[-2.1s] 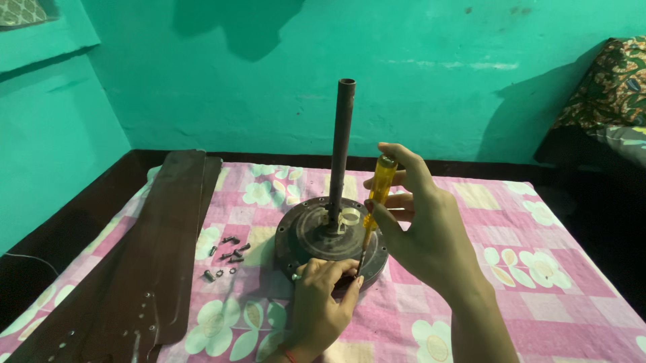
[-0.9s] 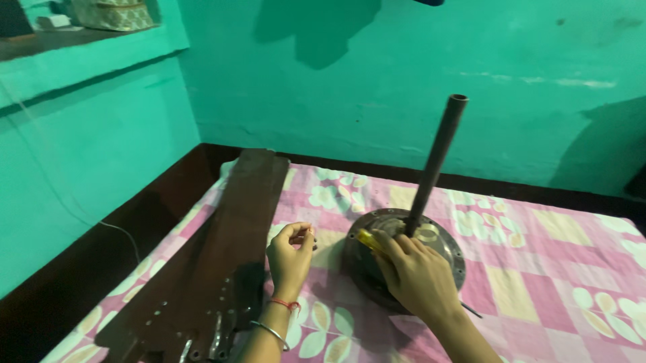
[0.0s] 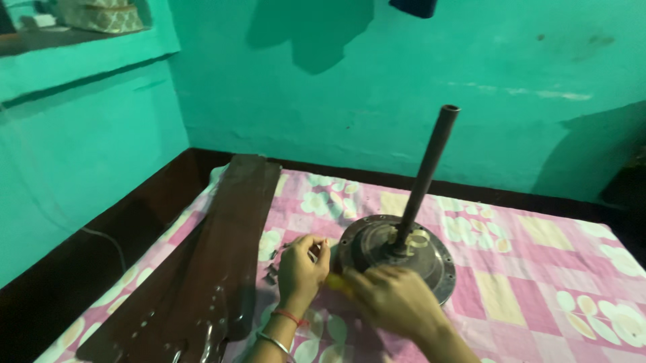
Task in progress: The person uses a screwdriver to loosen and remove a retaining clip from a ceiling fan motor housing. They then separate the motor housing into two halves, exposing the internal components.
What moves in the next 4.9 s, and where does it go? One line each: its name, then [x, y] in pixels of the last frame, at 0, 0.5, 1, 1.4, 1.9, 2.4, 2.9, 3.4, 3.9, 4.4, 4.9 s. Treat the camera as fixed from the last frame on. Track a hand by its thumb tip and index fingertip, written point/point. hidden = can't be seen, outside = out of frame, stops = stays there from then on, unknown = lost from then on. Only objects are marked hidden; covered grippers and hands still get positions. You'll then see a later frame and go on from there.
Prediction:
yellow-handled screwdriver: [378, 300] [384, 351] [384, 351] [384, 351] [384, 351] hidden hidden hidden hidden hidden hidden
left hand: [326, 244]/[323, 244] [344, 243]/[338, 234] [353, 255]/[346, 231] [350, 258]/[343, 234] [354, 261]/[341, 239] [348, 251]/[339, 241] [348, 246]/[342, 236] [349, 245]/[343, 235] [351, 244]/[348, 233] [348, 246]/[344, 232] [348, 245]/[337, 234]
right hand: [350, 294]/[348, 272] [356, 290]/[385, 296] [400, 270]/[449, 228] [406, 240]/[416, 223] [411, 241]/[421, 214] [405, 177]/[398, 182] [407, 171]/[420, 193] [408, 174]/[408, 199] [404, 173]/[418, 197] [409, 158]/[422, 190] [429, 230]/[431, 214]

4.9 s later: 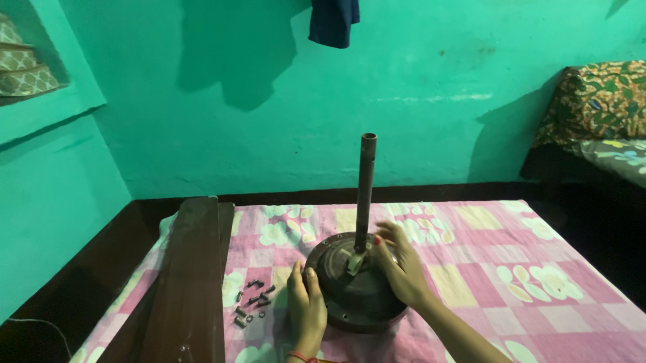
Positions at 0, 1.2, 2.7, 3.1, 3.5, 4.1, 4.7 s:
yellow-handled screwdriver: hidden outside [443, 269] outside outside [457, 309] [470, 258]
left hand: [310, 271]/[298, 261] [316, 275]/[305, 257] [312, 276]/[306, 259] [313, 278]/[307, 259] [315, 278]/[309, 259] [314, 280]/[309, 262] [382, 305]/[353, 259]
right hand: [379, 243]/[379, 227] outside/[328, 347] [457, 259]/[455, 243] [414, 288]/[420, 273] [437, 334]/[432, 319] [447, 300]/[457, 297] [461, 268]/[465, 246]

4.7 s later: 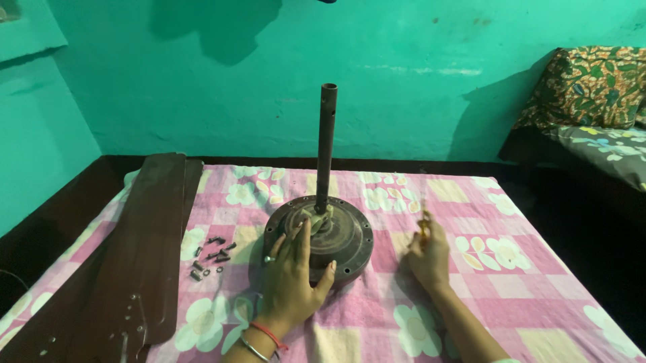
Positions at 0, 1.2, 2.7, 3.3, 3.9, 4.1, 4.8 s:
yellow-handled screwdriver: [425, 224] [371, 257] [374, 258] [380, 256] [343, 191] stops
left hand: [331, 264]/[304, 218] [322, 231]/[315, 213] [319, 208]/[312, 207] [317, 207]/[316, 205] [316, 210]/[310, 210] stops
right hand: [418, 234]/[424, 213] [382, 283]/[384, 257] [379, 285]/[381, 260] [381, 284]/[384, 265] [328, 200]/[325, 193] [328, 201]/[326, 190] [328, 199]/[331, 202]

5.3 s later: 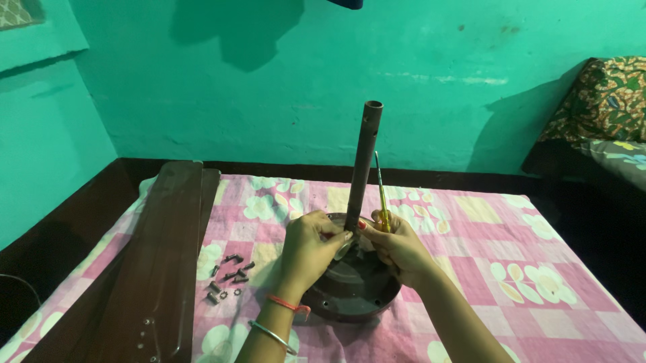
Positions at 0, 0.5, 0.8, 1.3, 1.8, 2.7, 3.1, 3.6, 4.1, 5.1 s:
yellow-handled screwdriver: [385, 210] [415, 264] [413, 286] [394, 297] [396, 297] [395, 297] [395, 297] [397, 297] [398, 297] [403, 298]
left hand: [347, 234]/[345, 231] [356, 256]/[352, 230] stops
right hand: [363, 224]/[374, 224] [416, 281]/[403, 271] [424, 314]/[420, 289] [416, 329]/[408, 300] [409, 324]/[404, 299] [409, 326]/[405, 302] [415, 326]/[405, 304] [419, 328]/[410, 304] [419, 328]/[411, 302] [430, 324]/[418, 306]

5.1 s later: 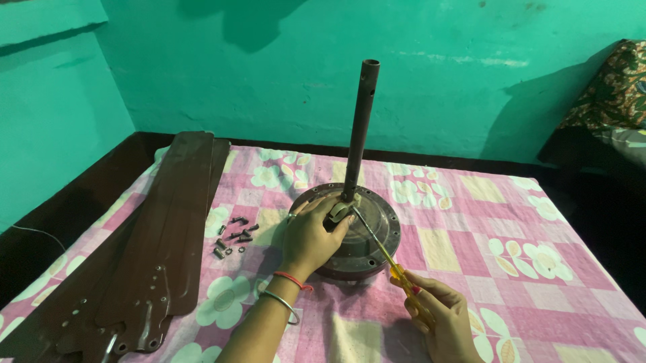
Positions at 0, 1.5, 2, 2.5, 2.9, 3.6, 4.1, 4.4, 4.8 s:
right hand: [416, 288]/[406, 273] [415, 278]/[402, 274] [419, 282]/[402, 288] [413, 290]/[404, 266] [414, 287]/[405, 267] [414, 288]/[408, 266] [417, 284]/[408, 268] stops

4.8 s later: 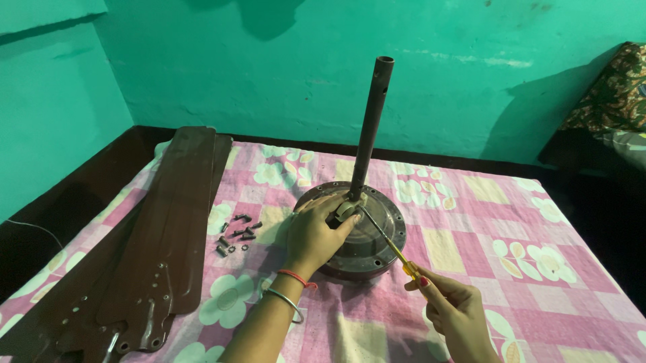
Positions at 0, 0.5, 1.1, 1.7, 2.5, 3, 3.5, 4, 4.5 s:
right hand: [423, 282]/[411, 272] [425, 281]/[411, 273] [425, 278]/[411, 283] [416, 286]/[418, 263] [416, 294]/[415, 268] [425, 286]/[421, 266] [422, 289]/[423, 269] [417, 290]/[422, 266] [427, 290]/[423, 271]

